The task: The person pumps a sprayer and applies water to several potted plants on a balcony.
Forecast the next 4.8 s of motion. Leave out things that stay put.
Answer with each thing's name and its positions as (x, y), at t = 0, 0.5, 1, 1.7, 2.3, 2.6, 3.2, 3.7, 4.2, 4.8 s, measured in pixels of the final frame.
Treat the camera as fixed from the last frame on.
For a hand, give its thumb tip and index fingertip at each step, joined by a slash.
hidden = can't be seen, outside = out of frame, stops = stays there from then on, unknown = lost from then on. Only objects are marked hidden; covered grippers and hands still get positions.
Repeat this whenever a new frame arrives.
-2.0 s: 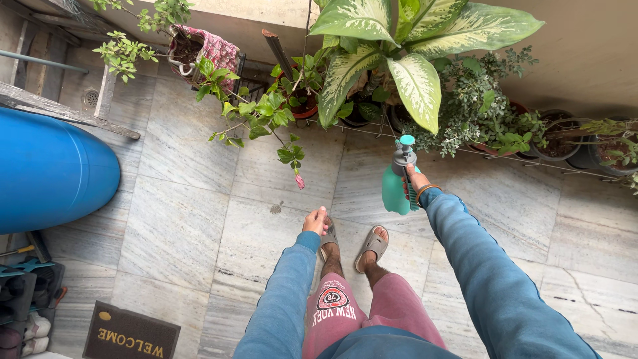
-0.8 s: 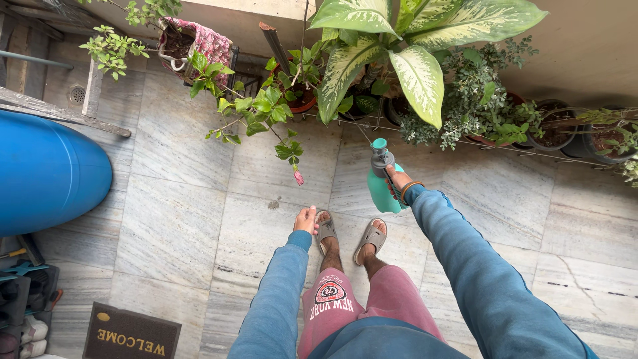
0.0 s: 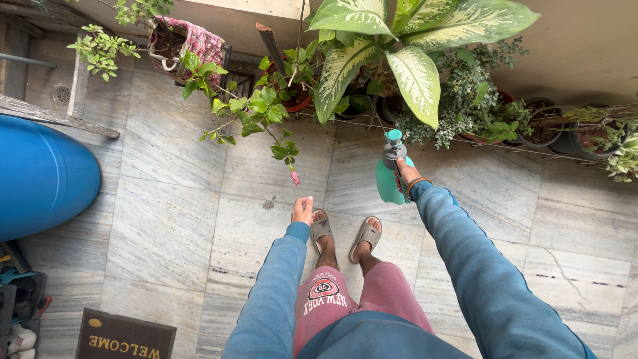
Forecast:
teal pump sprayer with grey top: (393, 170) (388, 177) (389, 184) (380, 178) (391, 172) (384, 177) (390, 183) (390, 188) (388, 192) (368, 188)
left hand: (311, 195)/(309, 198) (321, 163)/(319, 170) (320, 165)/(318, 172) (315, 169)/(313, 177) (318, 169)/(314, 177) (319, 166)/(316, 173) (326, 162)/(321, 169) (348, 169)/(342, 176) (373, 184)/(372, 197) (370, 177)/(380, 196)
right hand: (398, 156)/(393, 174) (398, 163)/(390, 180) (392, 169)/(390, 187) (386, 165)/(382, 182) (396, 160)/(392, 179) (390, 163)/(386, 181) (393, 169)/(387, 186) (396, 174)/(390, 191) (394, 179)/(387, 195) (376, 180)/(373, 193)

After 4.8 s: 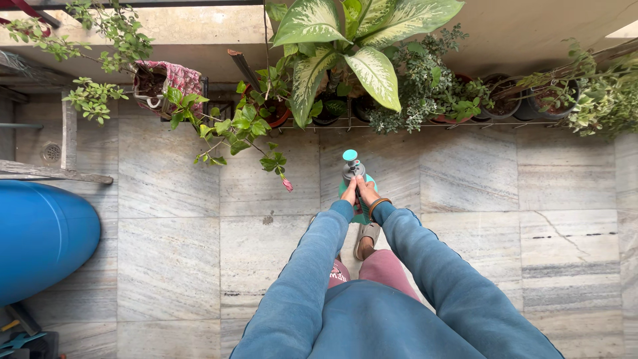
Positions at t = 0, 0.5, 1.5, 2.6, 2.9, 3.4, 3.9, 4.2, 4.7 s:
teal pump sprayer with grey top: (355, 184) (354, 185) (373, 163) (354, 157) (346, 159) (338, 160) (334, 168) (336, 179) (364, 189)
left hand: (355, 174)/(368, 190) (366, 179)/(366, 193) (377, 171)/(373, 176) (358, 155)/(356, 161) (350, 154)/(347, 162) (340, 156)/(337, 164) (336, 165)/(333, 172) (338, 181)/(335, 187) (363, 193)/(360, 197)
right hand: (360, 175)/(360, 188) (376, 190)/(370, 199) (399, 118)/(395, 99) (420, 117)/(419, 97) (417, 115)/(418, 96) (411, 118)/(411, 98) (406, 123)/(401, 106) (415, 140)/(409, 124) (445, 170)/(445, 152)

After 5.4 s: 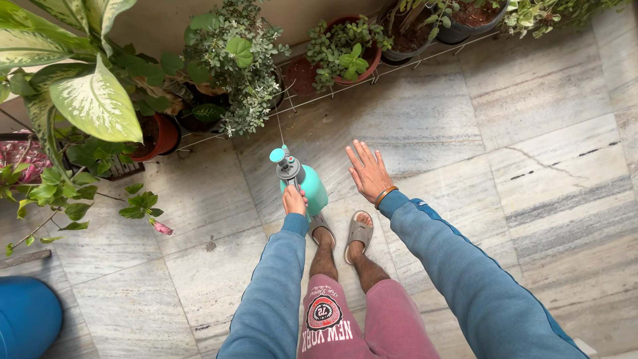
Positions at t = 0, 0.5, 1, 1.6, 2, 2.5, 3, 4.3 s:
teal pump sprayer with grey top: (300, 183) (294, 181) (289, 196) (255, 200) (220, 196) (207, 189) (202, 184) (257, 209)
left hand: (291, 186)/(300, 187) (288, 184)/(297, 186) (281, 199)/(291, 200) (250, 201)/(257, 205) (223, 193)/(230, 198) (208, 187)/(216, 192) (201, 185)/(209, 189) (251, 204)/(262, 210)
right hand: (351, 170)/(348, 148) (355, 171)/(353, 150) (342, 169)/(338, 149) (281, 164)/(268, 148) (259, 148)/(246, 139) (275, 135)/(266, 128) (276, 139)/(268, 134) (311, 188)/(305, 161)

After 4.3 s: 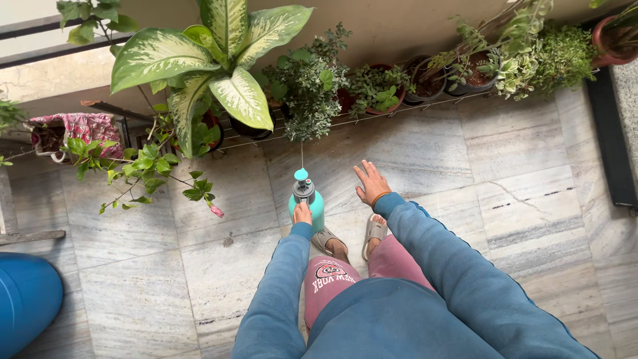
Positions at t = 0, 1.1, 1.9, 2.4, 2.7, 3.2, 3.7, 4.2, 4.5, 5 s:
teal pump sprayer with grey top: (306, 203) (350, 177) (360, 174) (371, 154) (376, 151) (386, 148) (386, 162) (377, 162) (385, 160) (384, 157)
left hand: (303, 199)/(309, 205) (336, 172)/(346, 176) (362, 172)/(362, 180) (371, 149)/(371, 158) (377, 146)/(376, 155) (388, 143)/(386, 152) (389, 156)/(384, 165) (379, 157)/(375, 165) (390, 155)/(385, 163) (383, 153)/(384, 161)
right hand: (358, 188)/(355, 167) (409, 148)/(403, 131) (421, 136)/(419, 120) (430, 129)/(429, 114) (431, 124)/(429, 109) (428, 122)/(426, 108) stops

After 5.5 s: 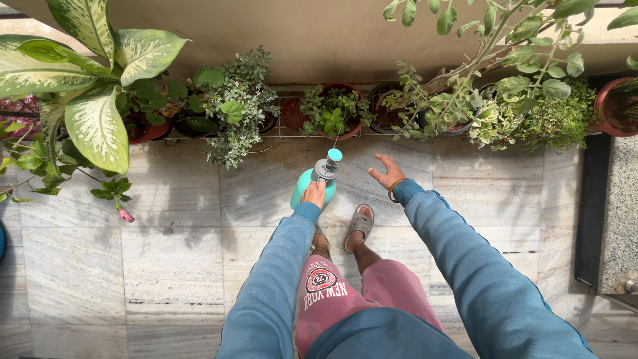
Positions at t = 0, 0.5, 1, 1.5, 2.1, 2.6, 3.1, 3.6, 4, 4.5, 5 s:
teal pump sprayer with grey top: (316, 184) (303, 180) (296, 194) (317, 198) (316, 204) (302, 211) (300, 210) (308, 204) (307, 197) (303, 204) (302, 211)
left hand: (320, 181)/(318, 186) (304, 174)/(303, 180) (301, 189)/(298, 195) (322, 195)/(316, 200) (322, 200)/(316, 205) (302, 207)/(300, 212) (302, 206)/(300, 211) (308, 196)/(310, 205) (308, 188)/(313, 202) (311, 198)/(311, 203) (306, 201)/(310, 209)
right hand: (369, 171)/(377, 155) (371, 170)/(380, 155) (364, 172)/(373, 158) (378, 181)/(386, 167) (386, 183)/(393, 168) (379, 175)/(384, 161) (358, 170)/(363, 156) (339, 181)/(340, 173) (322, 186)/(325, 179) (315, 203)/(311, 208) (310, 206)/(307, 208)

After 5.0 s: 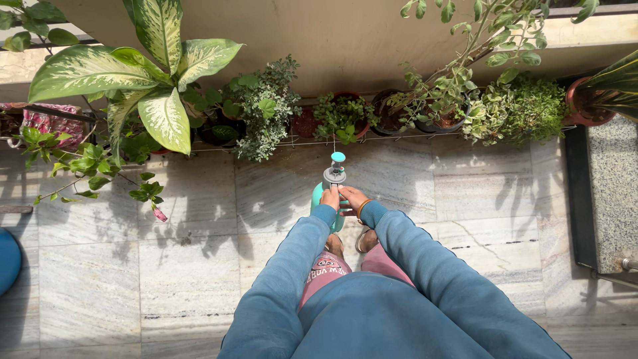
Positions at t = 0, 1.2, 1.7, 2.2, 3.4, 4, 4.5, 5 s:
teal pump sprayer with grey top: (330, 193) (367, 216) (369, 209) (352, 212) (328, 201) (327, 204) (335, 213) (330, 210)
left hand: (335, 183)/(337, 193) (365, 206)/(371, 212) (374, 201)/(375, 206) (356, 202)/(354, 208) (329, 193)/(332, 198) (326, 194)/(327, 200) (335, 203)/(338, 215) (330, 198)/(337, 211)
right hand: (340, 186)/(335, 190) (379, 205)/(372, 211) (386, 201)/(377, 205) (379, 199)/(371, 202) (391, 189)/(381, 191) stops

